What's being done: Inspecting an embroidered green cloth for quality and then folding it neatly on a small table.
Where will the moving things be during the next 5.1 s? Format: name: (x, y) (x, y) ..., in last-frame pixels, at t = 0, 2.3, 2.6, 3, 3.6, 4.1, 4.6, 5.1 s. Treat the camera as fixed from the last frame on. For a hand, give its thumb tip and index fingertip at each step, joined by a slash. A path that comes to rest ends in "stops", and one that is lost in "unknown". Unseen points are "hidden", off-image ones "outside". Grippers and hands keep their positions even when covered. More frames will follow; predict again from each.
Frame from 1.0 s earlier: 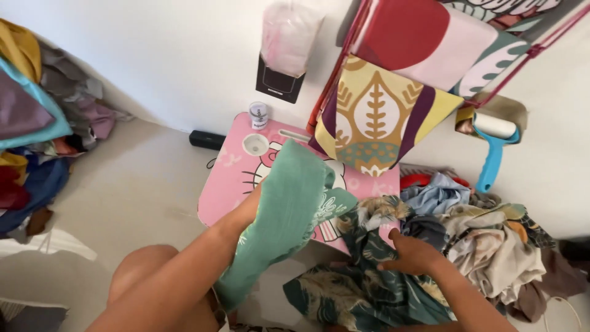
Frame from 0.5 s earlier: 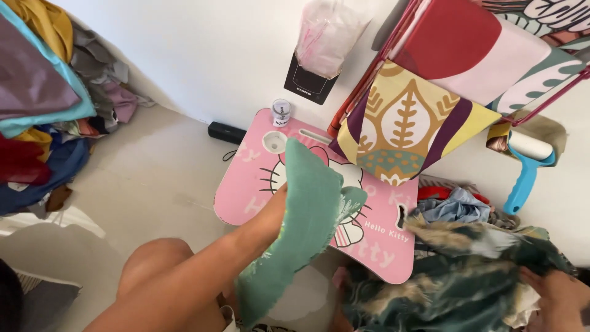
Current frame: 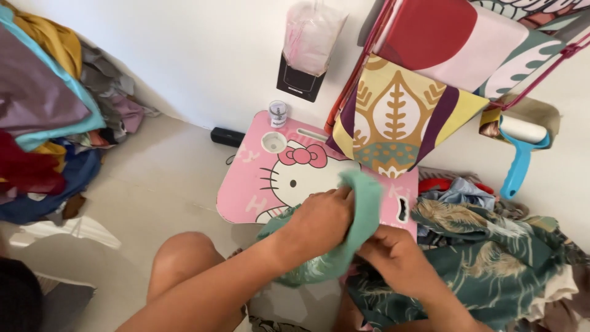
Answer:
light green embroidered cloth: (339, 247) (329, 240) (317, 214) (344, 264) (346, 265) (311, 224) (285, 202) (326, 206)
left hand: (334, 213)/(341, 212) (303, 157)/(307, 169) (388, 232)/(371, 224) (386, 257)/(366, 209) (364, 231)/(386, 218) (256, 185)/(254, 167) (168, 81)/(170, 98) (309, 149)/(298, 135)
right hand: (360, 243)/(352, 241) (441, 275)/(459, 274) (365, 254)/(359, 227) (371, 230)/(368, 225) (360, 292)/(360, 275) (374, 227)/(373, 228) (402, 236)/(401, 233) (404, 190)/(399, 202)

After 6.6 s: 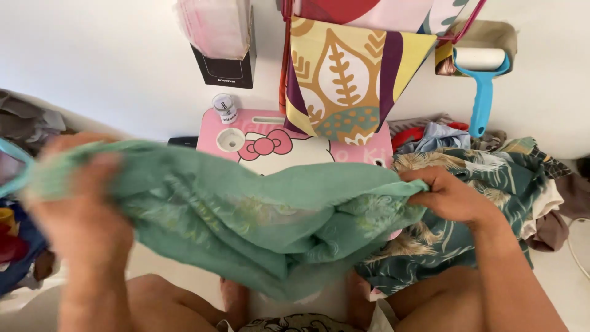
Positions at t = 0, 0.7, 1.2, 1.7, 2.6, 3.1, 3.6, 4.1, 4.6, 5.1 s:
light green embroidered cloth: (254, 212) (329, 277) (296, 257) (263, 221) (290, 226) (307, 210) (296, 215) (291, 236) (303, 236) (303, 241)
left hand: (113, 157)/(112, 147) (343, 249)/(327, 255) (301, 211)/(293, 227) (215, 162)/(204, 199) (290, 173)/(287, 196) (256, 163)/(260, 154) (269, 162)/(280, 147) (294, 176)/(312, 164) (306, 187)/(306, 167) (303, 188)/(307, 182)
right hand: (404, 198)/(380, 190) (360, 238)/(342, 238) (329, 223)/(324, 221) (352, 197)/(350, 191) (321, 229)/(321, 169) (385, 131)/(373, 135) (360, 160)/(360, 152) (327, 180)/(350, 200) (342, 165)/(334, 186) (343, 177)/(335, 177)

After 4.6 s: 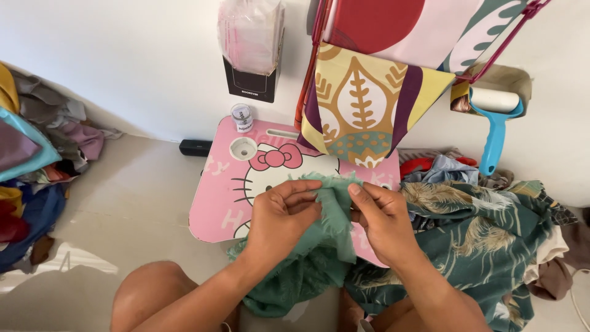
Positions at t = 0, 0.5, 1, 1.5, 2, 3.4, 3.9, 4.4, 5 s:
light green embroidered cloth: (309, 254) (309, 259) (307, 259) (304, 257) (300, 261) (411, 283) (388, 245) (402, 254) (325, 271)
left hand: (318, 206)/(319, 185) (316, 206)/(320, 201) (315, 206)/(312, 204) (310, 202)/(306, 203) (315, 200)/(309, 202) (284, 263)/(256, 247) (241, 193)/(213, 215) (239, 195)/(232, 190) (362, 236)/(366, 197)
right hand: (354, 188)/(345, 208) (353, 199)/(345, 199) (334, 208)/(343, 202) (347, 208)/(334, 210) (328, 214)/(327, 201) outside (585, 236)/(584, 220) (577, 220)/(587, 206) (370, 222)/(370, 210)

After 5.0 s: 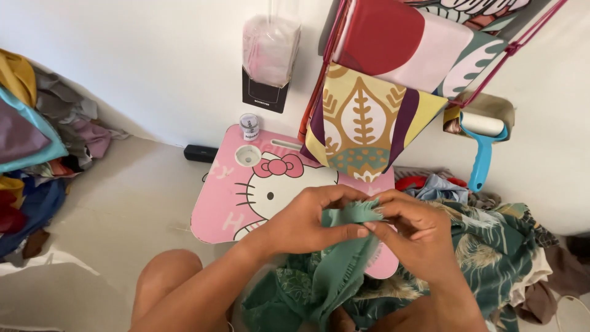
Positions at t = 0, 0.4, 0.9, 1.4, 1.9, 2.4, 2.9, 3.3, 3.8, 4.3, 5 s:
light green embroidered cloth: (327, 267) (318, 260) (305, 263) (311, 248) (304, 237) (325, 190) (297, 194) (273, 192) (254, 199) (260, 201) (259, 192)
left hand: (363, 234)/(368, 201) (353, 209)/(345, 215) (349, 199)/(344, 198) (330, 182)/(308, 194) (381, 130)/(361, 138) (376, 43)/(334, 77) (286, 46)/(282, 64) (208, 54)/(208, 77) (153, 69)/(149, 94) (124, 79)/(113, 95) (115, 79)/(113, 110)
right hand: (370, 224)/(370, 214) (362, 216)/(363, 211) (333, 225)/(336, 226) (366, 224)/(346, 218) (309, 246)/(308, 244) (386, 217)/(377, 209) (357, 218)/(369, 224) (315, 249)/(341, 253) (350, 234)/(351, 242) (364, 245)/(402, 239) (362, 213)/(376, 212)

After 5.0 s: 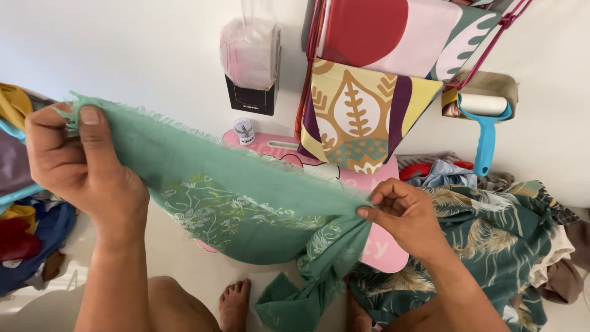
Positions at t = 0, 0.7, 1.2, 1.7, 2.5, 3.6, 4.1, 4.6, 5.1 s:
light green embroidered cloth: (249, 203) (246, 206) (290, 229) (297, 257) (281, 263) (220, 283) (243, 255) (264, 238) (235, 248)
left hand: (86, 109)/(90, 139) (91, 108)/(87, 126) (256, 167)/(261, 151) (337, 219)/(341, 205) (307, 201)/(303, 192) (237, 190)/(224, 194) (197, 163)/(190, 160) (174, 152)/(160, 156) (184, 184)/(181, 183)
right hand: (361, 212)/(375, 210) (360, 206)/(367, 185) (354, 213)/(361, 204) (347, 213)/(356, 204) (315, 239)/(318, 210) (259, 274)/(270, 274) (307, 322)/(299, 286) (360, 295)/(368, 285) (343, 289)/(333, 276)

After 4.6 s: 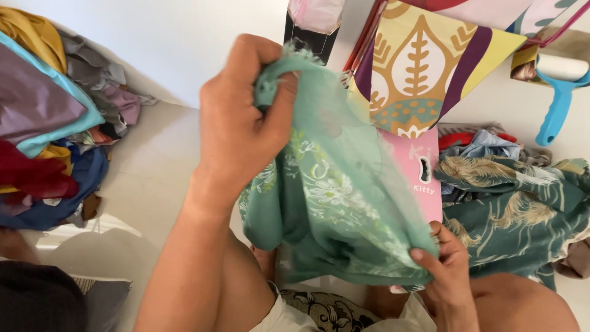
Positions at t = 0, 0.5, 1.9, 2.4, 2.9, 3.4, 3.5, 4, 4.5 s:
light green embroidered cloth: (336, 184) (299, 194) (349, 160) (353, 170) (340, 156) (348, 163) (347, 167) (344, 176) (340, 175)
left hand: (286, 76)/(276, 77) (309, 107)/(301, 107) (383, 94)/(387, 90) (396, 113)/(397, 109) (345, 73)/(338, 83) (360, 82)/(354, 88) (368, 87)/(359, 91) (376, 95)/(364, 103) (367, 84)/(347, 101)
right hand: (410, 249)/(418, 241) (385, 245)/(373, 232) (354, 183)/(358, 182) (361, 173)/(357, 171) (388, 156)/(394, 159) (369, 175)/(366, 167) (358, 176)/(365, 168) (360, 172)/(370, 183) (346, 182)/(346, 186)

